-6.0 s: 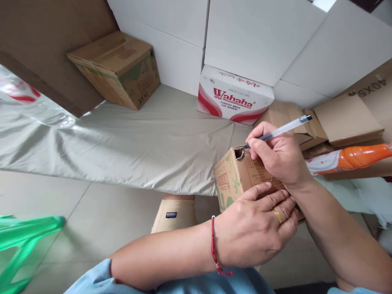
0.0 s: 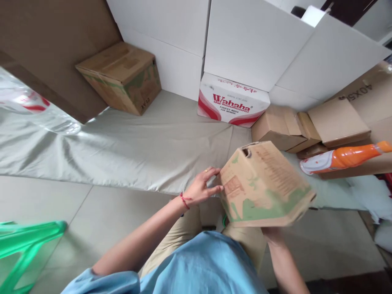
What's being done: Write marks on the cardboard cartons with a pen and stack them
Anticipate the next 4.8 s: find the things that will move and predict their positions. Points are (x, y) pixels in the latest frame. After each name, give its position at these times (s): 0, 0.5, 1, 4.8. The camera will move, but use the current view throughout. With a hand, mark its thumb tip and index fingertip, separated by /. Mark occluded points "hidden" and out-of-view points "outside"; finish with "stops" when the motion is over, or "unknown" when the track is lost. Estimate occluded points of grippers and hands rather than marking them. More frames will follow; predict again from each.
brown carton with green print: (265, 186) (248, 192) (269, 195) (327, 117)
brown carton with green print, numbered 2422: (122, 78) (122, 78) (122, 78) (234, 201)
left hand: (225, 189)/(224, 176) (239, 260)/(244, 210) (262, 215)/(258, 192) (192, 175)/(208, 190)

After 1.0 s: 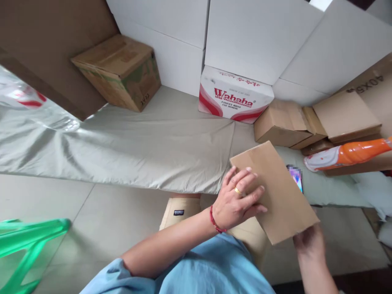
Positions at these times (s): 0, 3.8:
brown carton with green print: (274, 192) (338, 109)
brown carton with green print, numbered 2422: (121, 72) (238, 199)
left hand: (268, 212)/(263, 189) (194, 172)/(210, 187)

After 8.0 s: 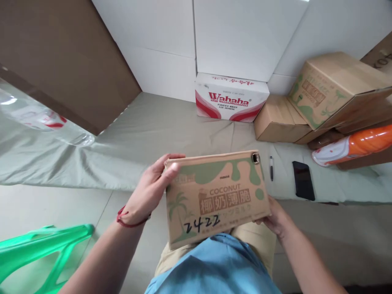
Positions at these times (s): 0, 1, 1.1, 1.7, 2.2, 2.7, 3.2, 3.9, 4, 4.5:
brown carton with green print, numbered 2422: (217, 198) (221, 186) stops
pen: (271, 168) (292, 161) (292, 162) (271, 159) (264, 156) (262, 156) (265, 159) (263, 158) stops
left hand: (176, 159)/(186, 160) (239, 154)/(236, 157) stops
right hand: (248, 195)/(245, 204) (283, 161)/(287, 167) (292, 161)/(290, 163) (256, 155)/(257, 156) (252, 154)/(251, 158) (252, 154)/(250, 159) (257, 159)/(254, 163) stops

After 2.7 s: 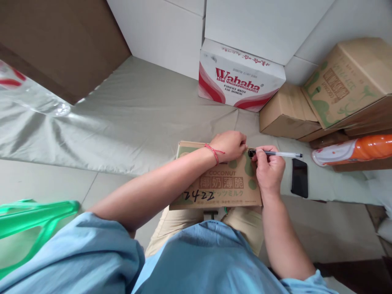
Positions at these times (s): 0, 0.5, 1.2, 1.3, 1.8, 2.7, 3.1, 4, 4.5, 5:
pen: (277, 154) (282, 158) (281, 156) (281, 157) (278, 155) (285, 158) (282, 158) (277, 163) stops
right hand: (259, 148)/(256, 153) (264, 154)/(260, 158) (262, 152)/(258, 158) (261, 152)/(257, 157) (261, 153)/(258, 158) (268, 154)/(264, 157) (266, 149)/(263, 153) unknown

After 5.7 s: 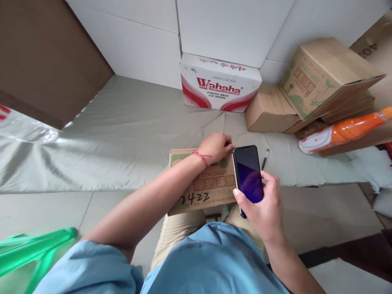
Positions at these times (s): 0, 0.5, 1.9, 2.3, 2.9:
black smartphone: (249, 178) (244, 176) (287, 172) stops
left hand: (232, 146)/(230, 150) (231, 147)/(230, 150) (204, 120)/(208, 120) (130, 191)/(133, 198) (169, 202)/(186, 190)
right hand: (236, 189)/(256, 174) (233, 186)/(255, 173) (276, 173)/(293, 172) unknown

